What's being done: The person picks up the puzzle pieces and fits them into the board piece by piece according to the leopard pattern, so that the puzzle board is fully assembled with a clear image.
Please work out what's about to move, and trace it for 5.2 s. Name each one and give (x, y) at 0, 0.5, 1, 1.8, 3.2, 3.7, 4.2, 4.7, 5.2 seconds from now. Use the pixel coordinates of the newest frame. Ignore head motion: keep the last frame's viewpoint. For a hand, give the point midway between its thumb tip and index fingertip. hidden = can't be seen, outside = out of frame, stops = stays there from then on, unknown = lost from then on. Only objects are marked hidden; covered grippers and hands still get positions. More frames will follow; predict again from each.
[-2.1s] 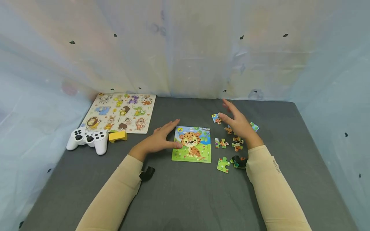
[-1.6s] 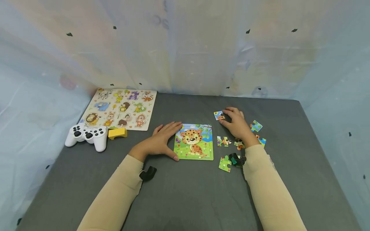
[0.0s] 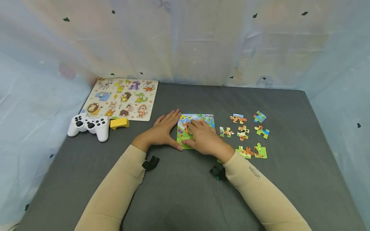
leopard forehead puzzle piece: (238, 118) (238, 118) (238, 118) hidden (237, 120) (240, 115) (227, 116) (205, 122) (196, 120)
right hand: (182, 132) (180, 134) (180, 133) (214, 110) (238, 120) (241, 113) (229, 114) (208, 121) (197, 117)

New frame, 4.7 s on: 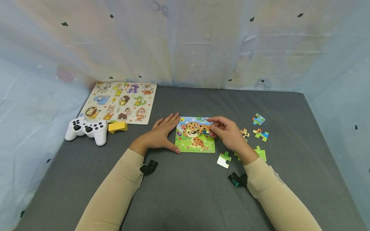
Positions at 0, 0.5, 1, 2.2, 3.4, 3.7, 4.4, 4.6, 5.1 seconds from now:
leopard forehead puzzle piece: (204, 124) (195, 122) stops
right hand: (206, 124) (196, 119) (195, 122) (190, 126) (270, 103) (282, 102) (257, 120) (258, 119) (256, 114)

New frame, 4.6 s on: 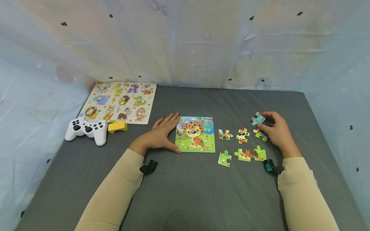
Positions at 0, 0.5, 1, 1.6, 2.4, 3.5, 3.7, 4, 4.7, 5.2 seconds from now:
blue corner puzzle piece with tree: (258, 119) (253, 116) (231, 122) (210, 125) (205, 122) stops
right hand: (259, 118) (256, 114) (233, 118) (211, 122) (202, 125) (195, 134) (195, 133) (200, 127) (235, 117) (228, 127)

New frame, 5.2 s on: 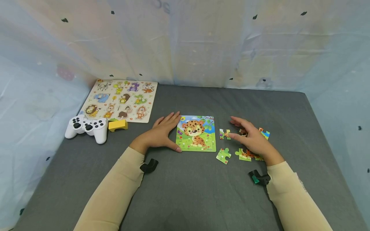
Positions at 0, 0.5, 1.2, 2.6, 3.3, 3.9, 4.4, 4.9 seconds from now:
green edge puzzle piece with leopard cheek: (225, 134) (224, 137) (225, 133) (188, 131) (185, 133) stops
right hand: (229, 126) (223, 136) (225, 133) (189, 133) (184, 136) (182, 141) (199, 130) (229, 127)

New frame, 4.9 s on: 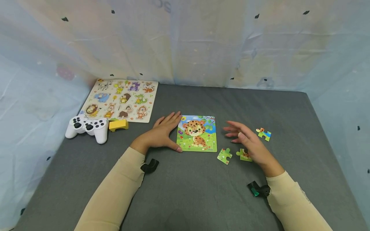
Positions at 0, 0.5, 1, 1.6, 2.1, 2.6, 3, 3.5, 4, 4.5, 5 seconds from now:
green grass corner puzzle piece: (224, 156) (224, 156) (223, 151) (214, 146) (196, 140) (186, 141) stops
right hand: (230, 127) (220, 148) (220, 151) (213, 141) (195, 136) (183, 137) (183, 141) (183, 143) (200, 143) (230, 123) (260, 111)

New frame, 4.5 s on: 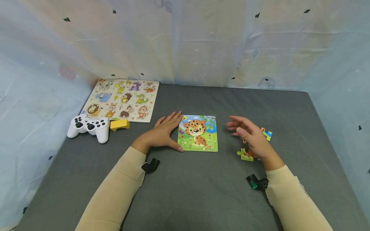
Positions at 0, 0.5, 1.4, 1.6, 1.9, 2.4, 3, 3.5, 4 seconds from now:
leopard face puzzle piece: (246, 134) (246, 134) (246, 135) (246, 135) (247, 134) (241, 130) (222, 132) (199, 132) (197, 132)
right hand: (231, 123) (261, 111) (242, 135) (241, 137) (241, 137) (236, 125) (221, 129) (201, 129) (198, 130)

